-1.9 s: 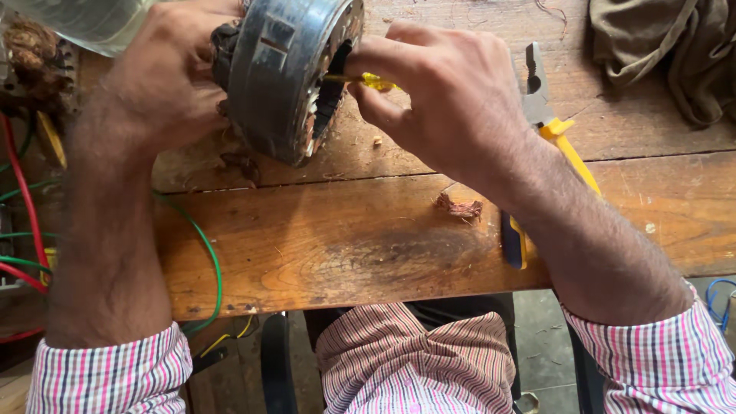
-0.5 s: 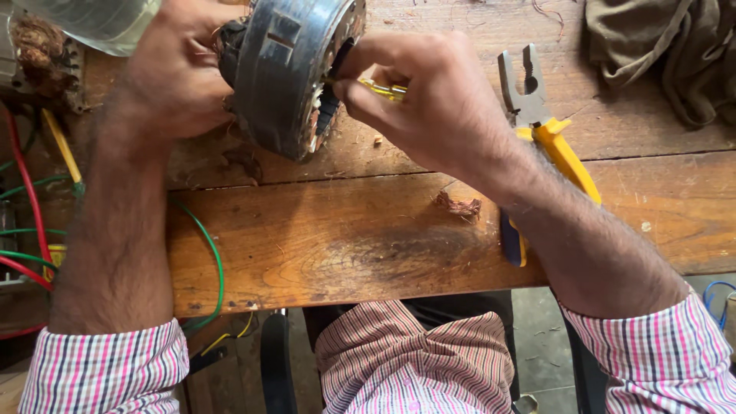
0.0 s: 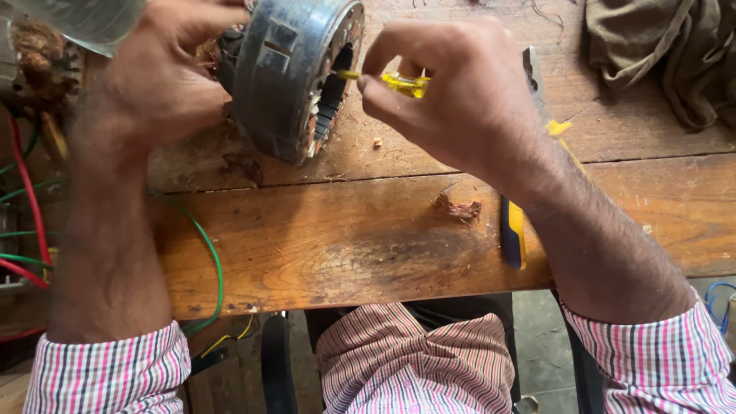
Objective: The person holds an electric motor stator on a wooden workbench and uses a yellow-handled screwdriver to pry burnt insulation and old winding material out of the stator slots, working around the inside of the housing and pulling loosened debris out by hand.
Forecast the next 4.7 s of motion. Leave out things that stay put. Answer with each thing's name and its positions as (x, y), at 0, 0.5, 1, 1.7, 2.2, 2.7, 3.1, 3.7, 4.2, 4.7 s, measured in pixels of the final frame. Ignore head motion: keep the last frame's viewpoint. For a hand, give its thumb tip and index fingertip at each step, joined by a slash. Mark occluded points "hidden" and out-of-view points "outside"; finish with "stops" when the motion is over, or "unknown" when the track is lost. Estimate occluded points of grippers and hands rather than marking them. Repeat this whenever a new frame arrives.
dark metal motor stator: (292, 71) (289, 74) (277, 73) (303, 72) (308, 68) (306, 69) (309, 71) (303, 74) (301, 74) (283, 79)
yellow-handled screwdriver: (389, 82) (370, 99) (325, 84) (388, 83) (360, 120) (364, 117) (390, 88) (385, 101) (392, 75) (374, 75)
left hand: (281, 97)/(287, 49) (282, 82)/(273, 68) (281, 83)/(282, 49) (293, 84)/(285, 74) (299, 84)/(293, 65) (297, 86)/(295, 65) (295, 85)/(291, 72) (294, 90)/(292, 75) (293, 76)/(294, 64) (271, 77)/(266, 13)
right hand: (367, 80)/(375, 71) (345, 96)/(340, 81) (332, 103)/(340, 76) (378, 110)/(372, 76) (362, 118)/(357, 108) (362, 122)/(356, 98) (365, 97)/(370, 71) (363, 105)/(370, 95) (358, 65)/(374, 68) (355, 74)/(370, 73)

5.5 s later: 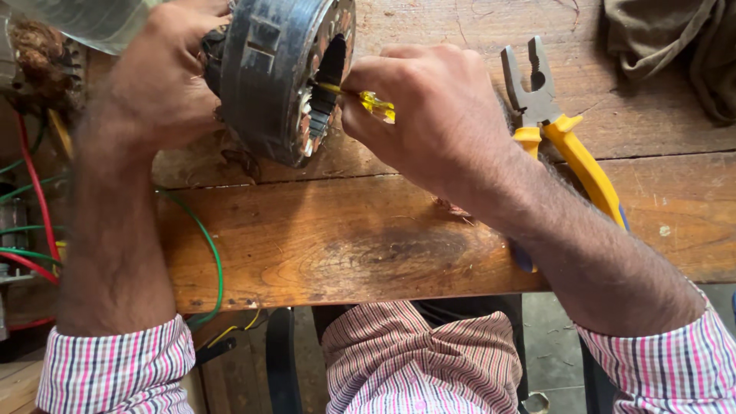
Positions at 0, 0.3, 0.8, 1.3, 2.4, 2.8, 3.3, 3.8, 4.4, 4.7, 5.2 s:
yellow-handled screwdriver: (363, 99) (365, 96) (373, 89) (351, 70) (352, 120) (333, 139) (333, 140) (331, 141) (347, 138) stops
left hand: (281, 92)/(278, 59) (282, 83)/(280, 65) (284, 84)/(275, 67) (290, 79)/(278, 74) (293, 80)/(300, 47) (285, 78)/(291, 39) (281, 79)/(285, 33) (282, 80)/(289, 33) (283, 95)/(297, 49) (284, 102)/(294, 60) (287, 102)/(299, 54)
right hand: (346, 100)/(352, 92) (345, 99)/(355, 90) (353, 94)/(359, 83) (373, 69)/(363, 66) (337, 101)/(334, 82) (335, 89)/(341, 71) (346, 83)/(353, 80) (341, 80)/(349, 72) (343, 92)/(348, 67) (366, 114)/(336, 85) (365, 109)/(329, 79)

